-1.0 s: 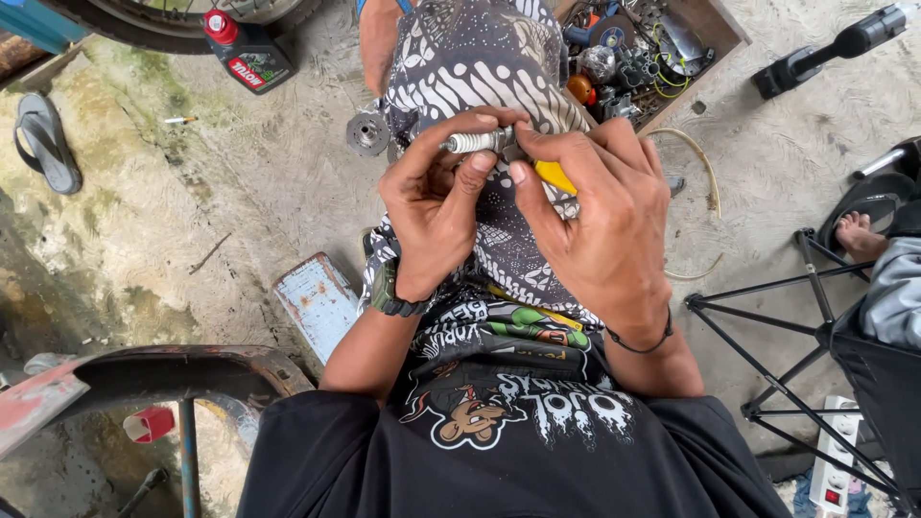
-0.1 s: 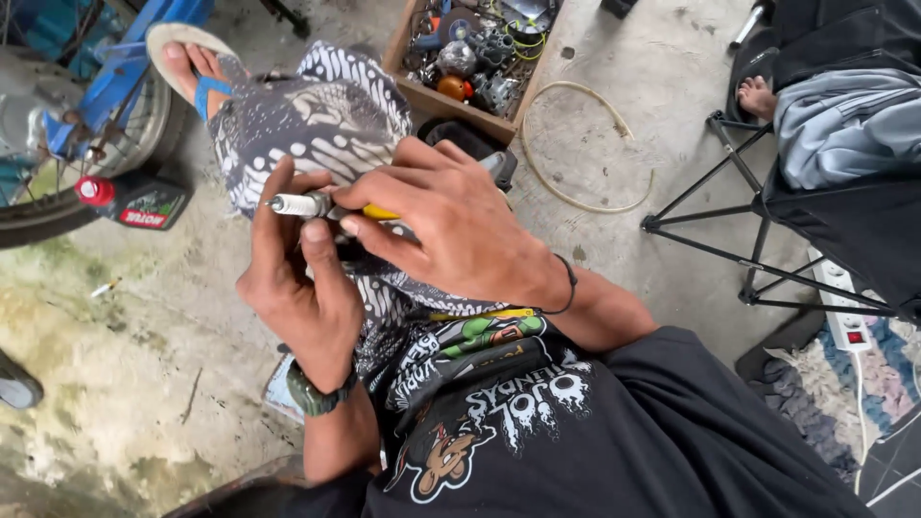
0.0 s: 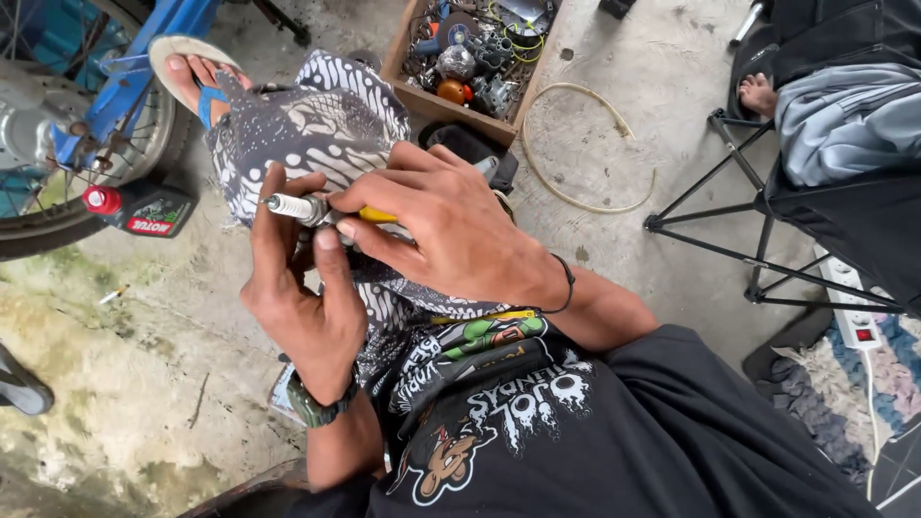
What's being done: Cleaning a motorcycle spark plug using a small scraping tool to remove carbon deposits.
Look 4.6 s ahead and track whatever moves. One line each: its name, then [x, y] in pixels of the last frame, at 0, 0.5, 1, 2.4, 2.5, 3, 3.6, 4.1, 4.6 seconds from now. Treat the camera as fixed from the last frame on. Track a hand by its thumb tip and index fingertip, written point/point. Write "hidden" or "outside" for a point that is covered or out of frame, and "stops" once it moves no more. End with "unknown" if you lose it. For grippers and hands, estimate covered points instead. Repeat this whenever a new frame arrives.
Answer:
spark plug with white insulator: [307, 210] [302, 216] [278, 235] [324, 203] [324, 203] [323, 201] [329, 198] [322, 206] [319, 205]
yellow-handled scraping tool: [378, 214] [383, 227] [370, 243] [367, 219] [368, 221] [372, 216] [379, 213] stops
left hand: [316, 228]/[271, 173] [329, 242]/[287, 193] [303, 266]/[278, 228] [349, 232]/[300, 190] [349, 232]/[300, 190] [349, 230]/[299, 189] [354, 227]/[305, 188] [351, 234]/[301, 189] [343, 238]/[302, 187]
right hand: [342, 230]/[347, 213] [340, 248]/[344, 217] [346, 268]/[336, 242] [325, 236]/[321, 202] [327, 236]/[322, 203] [327, 230]/[326, 207] [339, 231]/[342, 204] [338, 224]/[342, 205] [339, 221]/[344, 209]

